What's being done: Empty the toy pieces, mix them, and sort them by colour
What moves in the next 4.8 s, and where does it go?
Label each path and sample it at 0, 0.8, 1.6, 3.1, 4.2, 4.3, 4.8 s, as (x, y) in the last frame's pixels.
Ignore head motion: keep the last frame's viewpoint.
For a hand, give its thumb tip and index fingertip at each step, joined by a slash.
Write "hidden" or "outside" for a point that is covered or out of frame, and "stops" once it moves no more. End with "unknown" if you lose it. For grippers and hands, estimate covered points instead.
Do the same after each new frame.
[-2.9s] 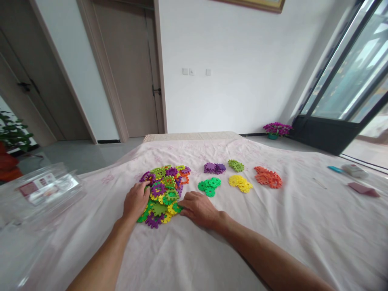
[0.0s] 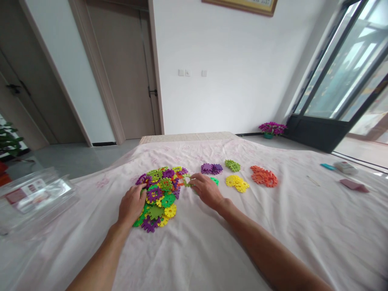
lime green gear piece: (187, 181) (235, 168) stops
yellow snowflake disc: (171, 211) (171, 211) (171, 211) (169, 210) (240, 181) stops
right hand: (192, 186)/(189, 185) (241, 172)/(238, 170) (183, 204)/(183, 203) (172, 213)/(171, 213) unknown

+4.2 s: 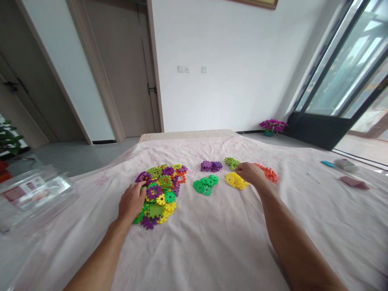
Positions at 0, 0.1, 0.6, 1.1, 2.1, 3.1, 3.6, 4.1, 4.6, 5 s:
green snowflake disc: (170, 196) (170, 196) (170, 196) (170, 196) (204, 182) hidden hidden hidden hidden hidden
green snowflake disc: hidden hidden hidden hidden (171, 198) (171, 198) (172, 202) (172, 205) (191, 185) (201, 182)

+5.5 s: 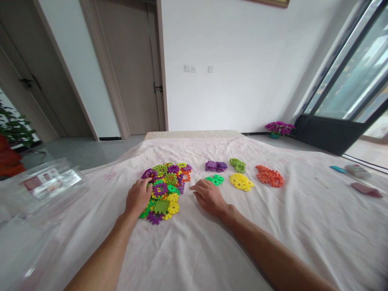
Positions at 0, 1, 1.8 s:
yellow snowflake disc: (173, 208) (175, 207) (238, 175)
right hand: (195, 193)/(190, 191) (182, 206)/(184, 208) (242, 173)/(243, 178)

